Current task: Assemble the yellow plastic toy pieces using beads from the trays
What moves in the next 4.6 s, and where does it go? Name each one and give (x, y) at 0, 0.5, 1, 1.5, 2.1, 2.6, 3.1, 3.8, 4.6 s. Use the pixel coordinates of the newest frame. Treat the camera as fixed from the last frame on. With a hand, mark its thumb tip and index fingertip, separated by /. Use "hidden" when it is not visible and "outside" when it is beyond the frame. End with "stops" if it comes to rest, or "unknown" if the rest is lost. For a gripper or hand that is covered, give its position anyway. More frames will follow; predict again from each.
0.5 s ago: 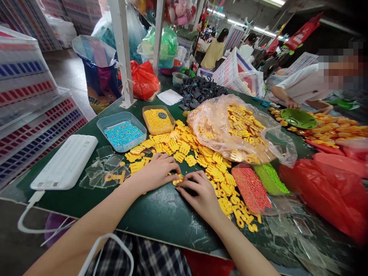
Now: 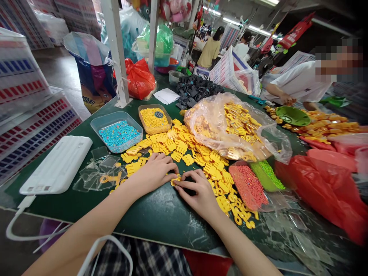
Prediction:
small clear plastic cover: hidden hidden hidden hidden hidden hidden (294, 228) (189, 173) (181, 182)
left hand: (178, 175)/(175, 175) (177, 175)/(175, 175) (178, 176)/(174, 173) (186, 175)/(182, 170) (188, 180)/(182, 178) (189, 180)/(183, 179) (184, 174)/(182, 173) (190, 188)/(190, 170) (179, 189)/(180, 177)
right hand: (176, 185)/(171, 183) (180, 185)/(173, 184) (248, 174)/(244, 179) (272, 180)/(268, 179) (230, 193)/(229, 184) (267, 222)/(280, 218) (293, 223)/(296, 213) (193, 172)/(195, 171) (185, 188)/(183, 178)

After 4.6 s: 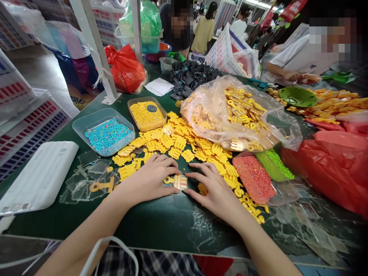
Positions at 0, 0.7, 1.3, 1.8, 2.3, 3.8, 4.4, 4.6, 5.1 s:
left hand: (179, 190)/(180, 176) (182, 189)/(182, 179) (172, 160)/(173, 148) (174, 164)/(177, 158) (166, 155)/(168, 151) (179, 166)/(182, 147) (178, 167)/(181, 165) (171, 160)/(172, 157) (173, 163)/(171, 163)
right hand: (186, 189)/(183, 178) (182, 184)/(183, 177) (243, 110)/(239, 106) (197, 154)/(194, 148) (195, 147)/(193, 146) (181, 159)/(185, 159) (193, 156)/(191, 157) (199, 155)/(195, 151) (188, 163)/(187, 157)

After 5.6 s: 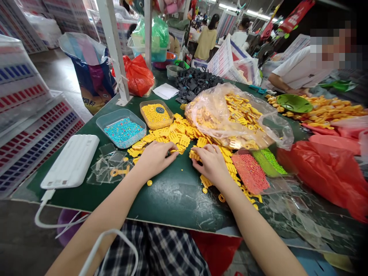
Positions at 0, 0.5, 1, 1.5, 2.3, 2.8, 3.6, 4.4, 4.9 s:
yellow plastic toy piece with ring handle: (194, 155) (189, 161) (191, 159) (186, 169) (179, 172) (179, 172) (180, 171) stops
left hand: (177, 153)/(175, 153) (182, 165)/(182, 166) (177, 155)/(177, 154) (177, 169)/(180, 171) (145, 118)/(147, 119) (137, 135)/(140, 136) (144, 135)/(139, 136) (188, 165)/(186, 167) (190, 161)/(185, 164)
right hand: (194, 157)/(191, 150) (192, 155)/(190, 152) (191, 163)/(186, 156) (188, 176)/(187, 166) (182, 178)/(186, 175) (181, 177)/(186, 175) (181, 177)/(186, 175) (183, 176)/(187, 169) (182, 179)/(189, 171)

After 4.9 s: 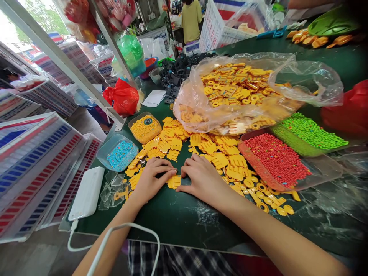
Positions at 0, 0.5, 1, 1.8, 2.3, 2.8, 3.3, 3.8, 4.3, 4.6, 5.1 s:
left hand: (177, 171)/(177, 173) (178, 172)/(180, 176) (116, 150)/(117, 151) (152, 135)/(149, 136) (173, 168)/(172, 169) (176, 180)/(181, 178) (176, 178)/(181, 175) (143, 128)/(142, 130) (289, 172)/(283, 170) (269, 170)/(275, 168) (289, 166)/(280, 166)
right hand: (177, 191)/(183, 179) (177, 190)/(184, 180) (176, 192)/(182, 178) (177, 191)/(182, 177) (178, 189)/(182, 180) (179, 186)/(181, 183) (180, 186)/(182, 182) (167, 187)/(184, 185) (157, 242)/(159, 221) (149, 236)/(147, 221) (158, 243)/(170, 219)

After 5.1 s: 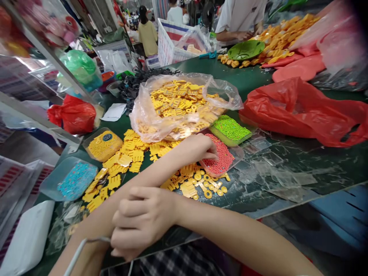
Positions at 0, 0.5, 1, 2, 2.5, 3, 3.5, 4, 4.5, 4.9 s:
yellow plastic toy piece with ring handle: hidden hidden (118, 208) (133, 201) (131, 201) (133, 201) (133, 203) (132, 204) (134, 201) (134, 200)
left hand: (217, 159)/(214, 159) (195, 146)/(189, 148) (125, 170)/(129, 175) (142, 199)/(143, 197) (136, 194)/(141, 191) stops
right hand: (105, 264)/(124, 235) (114, 245)/(126, 226) (133, 171)/(128, 168) (198, 145)/(201, 143) (224, 158)/(224, 156) unknown

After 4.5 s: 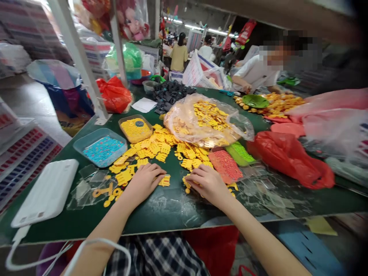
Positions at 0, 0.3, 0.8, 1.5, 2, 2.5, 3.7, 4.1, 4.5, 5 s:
left hand: (165, 176)/(166, 175) (167, 175)/(166, 174) (169, 175)/(166, 174) (166, 175)/(166, 175) (165, 175)/(166, 176) (165, 176)/(166, 176) (168, 177)/(166, 178) (168, 174)/(166, 172) (170, 172)/(168, 169) (281, 208)/(280, 210)
right hand: (187, 181)/(186, 182) (256, 153)/(250, 151) (241, 155)/(241, 152) (245, 147)/(246, 152) (226, 154)/(228, 156) (164, 186)/(165, 187) (182, 168)/(175, 170) (194, 164)/(186, 160) (246, 155)/(244, 155) (244, 155)/(248, 154)

